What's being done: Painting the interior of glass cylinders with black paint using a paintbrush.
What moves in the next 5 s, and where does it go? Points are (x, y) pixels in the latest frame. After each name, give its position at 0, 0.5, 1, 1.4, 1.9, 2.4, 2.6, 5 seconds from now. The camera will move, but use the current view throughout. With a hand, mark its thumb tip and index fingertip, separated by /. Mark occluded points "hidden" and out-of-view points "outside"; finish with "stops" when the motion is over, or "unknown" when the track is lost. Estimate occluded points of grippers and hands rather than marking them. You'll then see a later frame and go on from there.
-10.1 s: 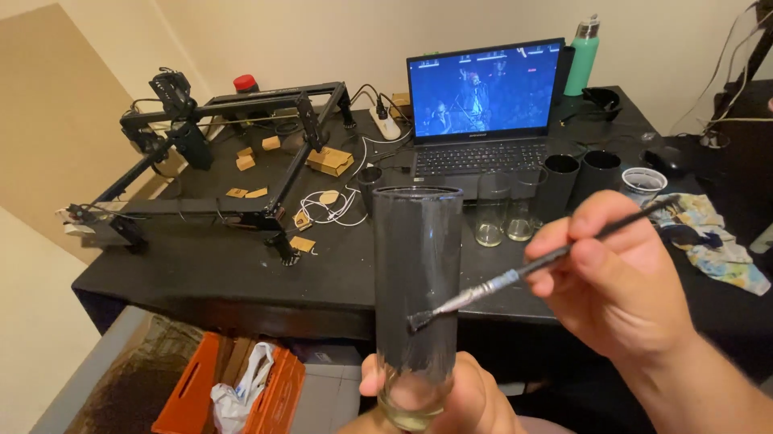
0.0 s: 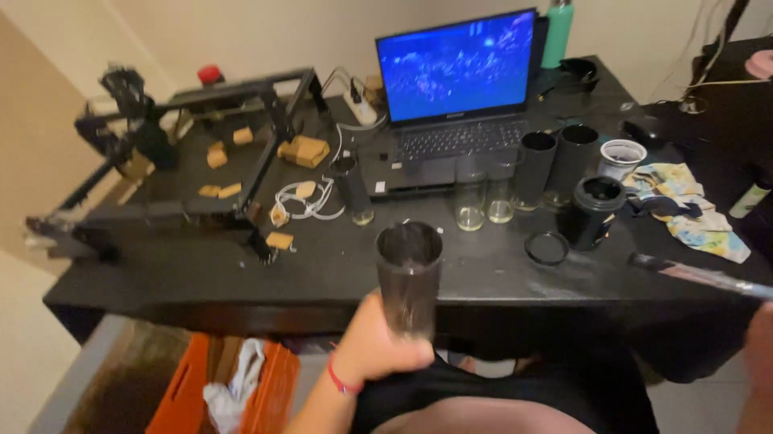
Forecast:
black-painted tall glass: (409, 280) (353, 250) (335, 257) (325, 224) (318, 195) stops
black-handled paintbrush: (743, 287) (691, 308) (682, 330) (733, 368) (722, 367) (649, 334) (632, 323) (694, 286)
left hand: (426, 352)/(413, 339) (368, 279)/(338, 270) (366, 284)/(337, 269) (350, 252)/(325, 250) (318, 256)/(323, 238) (316, 220)/(317, 227) (318, 213)/(316, 218) (412, 345)/(415, 315)
right hand: (732, 296)/(747, 286) (710, 296)/(718, 328) (734, 335)/(731, 367) (748, 382)/(759, 415) (736, 364)/(759, 410) (709, 343)/(685, 333) (686, 331)/(663, 321) outside/(762, 305)

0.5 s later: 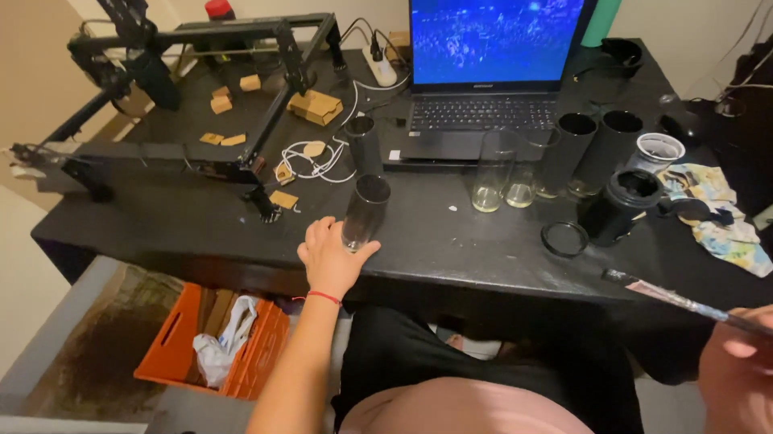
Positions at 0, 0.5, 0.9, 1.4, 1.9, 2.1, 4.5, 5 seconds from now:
black-painted tall glass: (365, 212) (345, 217) (336, 181) (331, 147) stops
black-handled paintbrush: (713, 313) (690, 333) (733, 375) (725, 374) (664, 334) (650, 322) (726, 292) outside
left hand: (375, 244)/(345, 231) (373, 249)/(344, 229) (359, 214)/(332, 209) (323, 214)/(330, 195) (325, 176)/(324, 183) (327, 168)/(323, 174) (416, 317)/(422, 287) unknown
right hand: (736, 304)/(737, 337) (745, 345)/(734, 374) (746, 390)/(749, 422) (741, 373)/(756, 419) (730, 352)/(704, 338) (711, 337)/(685, 324) outside outside

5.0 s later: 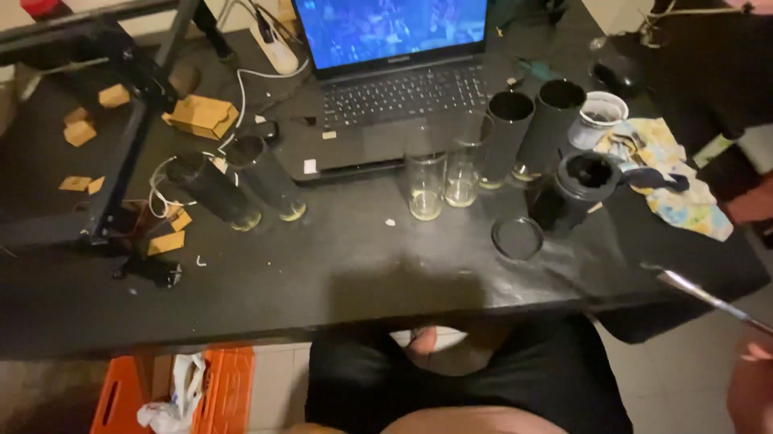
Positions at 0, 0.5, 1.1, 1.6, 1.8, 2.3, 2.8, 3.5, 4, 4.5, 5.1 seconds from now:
black-handled paintbrush: (731, 310) (755, 287) (706, 305) (572, 288) (511, 256) (440, 198) (434, 218) (472, 159) (482, 154) (455, 215) (479, 199)
clear tall glass: (424, 174) (424, 174) (424, 174) (414, 166) (408, 166) (405, 180) (413, 173) (413, 178) (416, 177) (410, 183) (410, 180)
right hand: (772, 346)/(755, 345) (740, 347)/(730, 333) (761, 363)/(763, 342) (570, 302)/(567, 286) (518, 273)/(515, 256) (428, 200)/(425, 193) (420, 219)/(419, 223) (458, 158)/(461, 157) (482, 146)/(489, 151) (457, 224)/(460, 222) (475, 214)/(475, 213)

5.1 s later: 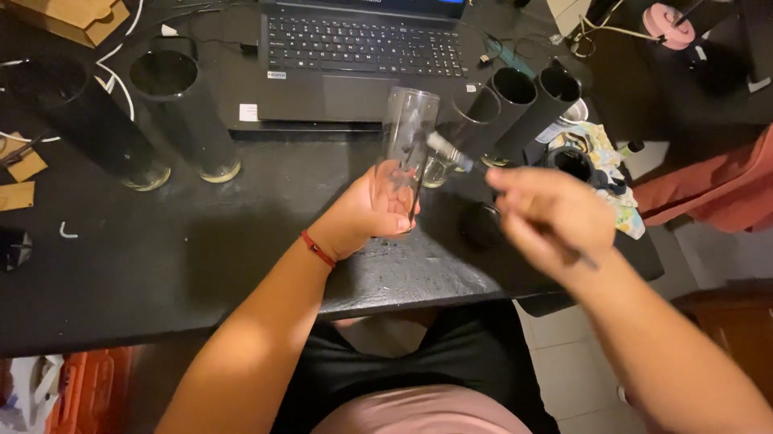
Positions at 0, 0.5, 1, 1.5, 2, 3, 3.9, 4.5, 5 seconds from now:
black-handled paintbrush: (507, 195) (525, 198) (556, 136) outside (708, 139) (597, 156) (740, 140) (661, 189) (497, 208)
clear tall glass: (405, 157) (411, 160) (411, 159) (398, 151) (386, 155) (391, 155) (389, 157) (404, 164) (399, 153)
left hand: (409, 228)/(412, 177) (410, 229)/(412, 182) (413, 228)/(413, 179) (410, 216)/(383, 156) (406, 215)/(382, 171) (409, 215)/(386, 169) (410, 217)/(388, 168) (412, 222)/(415, 178) (409, 217)/(414, 172)
right hand: (497, 211)/(504, 212) (499, 197)/(507, 197) (531, 154)/(531, 147) (729, 114)/(721, 92) (684, 141)/(683, 146) (580, 161)/(582, 161) (762, 123)/(758, 134) (698, 203)/(697, 190) (477, 209)/(478, 204)

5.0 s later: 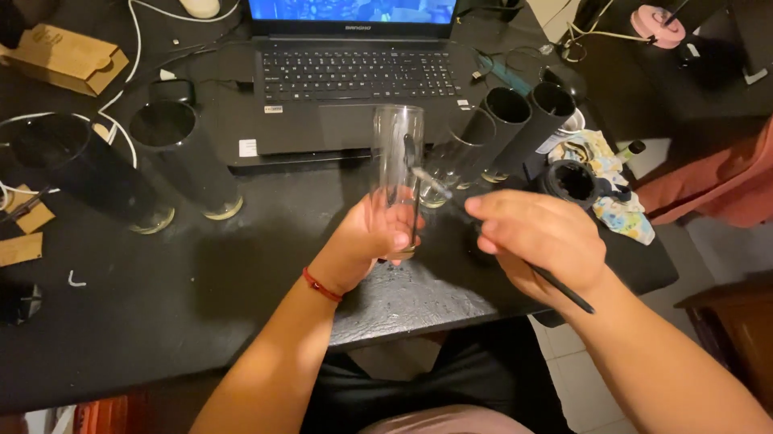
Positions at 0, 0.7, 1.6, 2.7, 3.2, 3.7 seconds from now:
black-handled paintbrush: (495, 235) (555, 210) (520, 186) (525, 202) (604, 278) (704, 374)
clear tall glass: (395, 178) (404, 178) (408, 183) (400, 172) (370, 139) (419, 292)
left hand: (409, 243)/(411, 196) (405, 240)/(412, 203) (408, 248)/(416, 208) (410, 237)/(410, 193) (395, 221)/(378, 179) (429, 403)/(427, 383)
right hand: (475, 236)/(475, 232) (525, 220)/(523, 214) (504, 200)/(508, 195) (524, 208)/(517, 210) unknown

